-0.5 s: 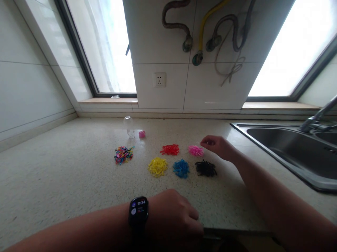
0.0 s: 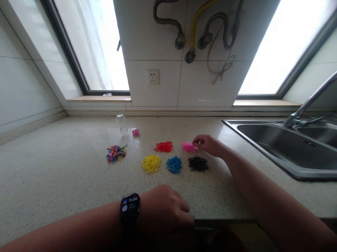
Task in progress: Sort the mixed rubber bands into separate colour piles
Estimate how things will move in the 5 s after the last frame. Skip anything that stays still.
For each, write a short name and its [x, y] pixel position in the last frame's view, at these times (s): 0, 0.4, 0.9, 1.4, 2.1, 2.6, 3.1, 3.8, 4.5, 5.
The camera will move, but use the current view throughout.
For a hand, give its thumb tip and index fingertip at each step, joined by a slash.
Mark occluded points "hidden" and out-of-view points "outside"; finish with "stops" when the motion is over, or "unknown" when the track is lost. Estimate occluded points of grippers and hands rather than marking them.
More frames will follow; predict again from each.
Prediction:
blue rubber band: hidden hidden hidden hidden hidden hidden hidden [124, 149] [163, 152] [173, 166]
left hand: [188, 234]/[182, 227] [188, 233]/[183, 228] [185, 217]/[186, 215] [127, 138]/[126, 139] [125, 145]/[124, 146] [125, 146]/[124, 147] [124, 147]/[122, 148] [125, 147]/[123, 148] [160, 154]/[158, 153] [168, 168]/[168, 170]
right hand: [194, 144]/[194, 145] [197, 142]/[195, 140] stops

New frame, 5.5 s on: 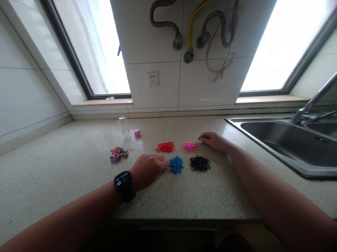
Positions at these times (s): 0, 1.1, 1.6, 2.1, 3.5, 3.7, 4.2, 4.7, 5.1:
yellow rubber band: [131, 150] [131, 150] [131, 150] [130, 149] [160, 147] [169, 148] [167, 152] [165, 153] [163, 155]
left hand: [165, 167]/[166, 169] [191, 248]/[194, 238] [191, 249]/[189, 235] [189, 247]/[192, 237] [190, 245]/[185, 234] [192, 243]/[186, 235] [193, 242]/[185, 233] [190, 243]/[185, 235] [189, 243]/[185, 235]
right hand: [200, 139]/[199, 141] [197, 140]/[197, 141] [162, 137]/[160, 137] [135, 149]/[135, 148] [162, 147]/[162, 147] [170, 146]/[170, 146] [167, 153]/[168, 151] [166, 154]/[168, 153] [163, 156]/[165, 155]

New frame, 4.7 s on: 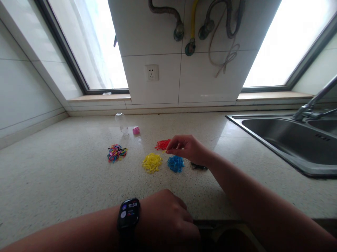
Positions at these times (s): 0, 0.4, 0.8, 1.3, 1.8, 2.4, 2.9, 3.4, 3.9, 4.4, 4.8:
yellow rubber band: [166, 151] [163, 153] [157, 157] hidden hidden hidden hidden hidden hidden hidden hidden
left hand: [192, 246]/[186, 236] [190, 245]/[186, 237] [189, 245]/[185, 235] [191, 244]/[185, 236] [189, 245]/[189, 238] [189, 244]/[195, 240] [189, 242]/[194, 239] [190, 244]/[195, 239] [144, 146]/[147, 147] [123, 147]/[122, 148] [122, 149]/[121, 150]
right hand: [166, 153]/[168, 151] [163, 155]/[165, 153] [161, 158]/[160, 157] [161, 158]/[154, 159] [177, 145]/[171, 147] [205, 132]/[201, 132] [195, 136]/[192, 137] stops

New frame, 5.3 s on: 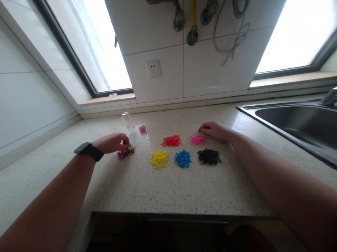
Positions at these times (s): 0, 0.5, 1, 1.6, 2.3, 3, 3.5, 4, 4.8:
black rubber band: [130, 146] [140, 146] [176, 156] [219, 158] [226, 159] stops
left hand: [130, 146]/[128, 148] [138, 147]/[136, 148] [175, 160]/[173, 161] [216, 160]/[212, 160] [213, 162]/[214, 159] [213, 222]/[217, 220] [208, 237]/[198, 236] [204, 238]/[194, 236] [202, 236]/[194, 236]

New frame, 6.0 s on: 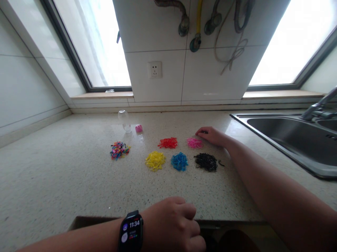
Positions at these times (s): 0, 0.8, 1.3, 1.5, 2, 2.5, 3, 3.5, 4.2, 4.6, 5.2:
red rubber band: hidden hidden hidden hidden hidden [127, 149] [127, 150] [155, 131] hidden hidden hidden
left hand: [197, 242]/[189, 243] [197, 243]/[189, 242] outside/[196, 251] outside outside outside outside outside outside [198, 251]/outside outside
right hand: [198, 134]/[196, 136] [198, 135]/[195, 136] [182, 134]/[179, 134] [151, 143]/[148, 143] [130, 149]/[130, 149] [130, 149]/[131, 149] [134, 148]/[133, 148] [159, 132]/[159, 133] [190, 131]/[190, 132] [206, 134]/[204, 136] [209, 143]/[216, 146]

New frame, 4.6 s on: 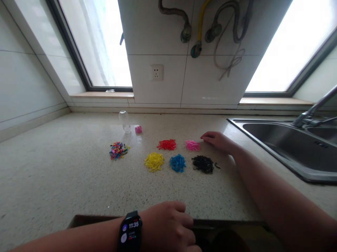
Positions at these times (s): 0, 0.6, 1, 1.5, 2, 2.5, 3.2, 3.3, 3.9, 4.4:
right hand: [204, 137]/[202, 139] [206, 146]/[213, 149] [210, 153]/[219, 154] [211, 142]/[219, 145] [208, 136]/[215, 140] stops

